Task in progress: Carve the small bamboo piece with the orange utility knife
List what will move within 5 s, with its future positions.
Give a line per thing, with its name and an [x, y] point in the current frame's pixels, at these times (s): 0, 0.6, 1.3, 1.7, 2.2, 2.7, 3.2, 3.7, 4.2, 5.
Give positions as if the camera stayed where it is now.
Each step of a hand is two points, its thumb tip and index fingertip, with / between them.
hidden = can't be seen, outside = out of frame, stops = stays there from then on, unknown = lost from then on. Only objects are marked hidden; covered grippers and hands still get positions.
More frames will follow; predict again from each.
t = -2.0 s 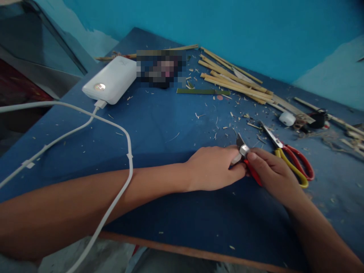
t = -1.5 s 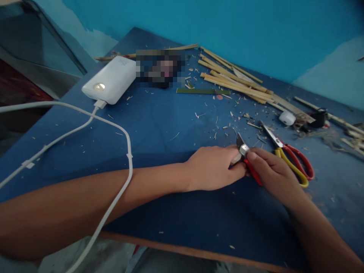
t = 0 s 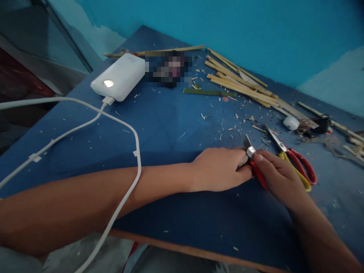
orange utility knife: [253, 158] [248, 155] [240, 151] [238, 154] [239, 155] [239, 155] [239, 154] [240, 154] stops
small bamboo piece: [243, 160] [238, 159] [231, 156] [229, 157] [231, 158] [228, 159] [226, 158] [232, 157] stops
left hand: [251, 167]/[242, 166] [247, 166]/[235, 169] [243, 161]/[230, 166] [238, 160]/[226, 168] [240, 161]/[227, 168] [235, 164]/[224, 167] [234, 160]/[222, 167] [241, 163]/[228, 168] stops
right hand: [251, 157]/[245, 165] [249, 154]/[244, 167] [243, 149]/[238, 163] [243, 152]/[237, 166] [241, 154]/[234, 163] [244, 156]/[237, 165] [245, 155]/[239, 165] [243, 155]/[237, 165] [246, 155]/[239, 166] [247, 156]/[240, 166]

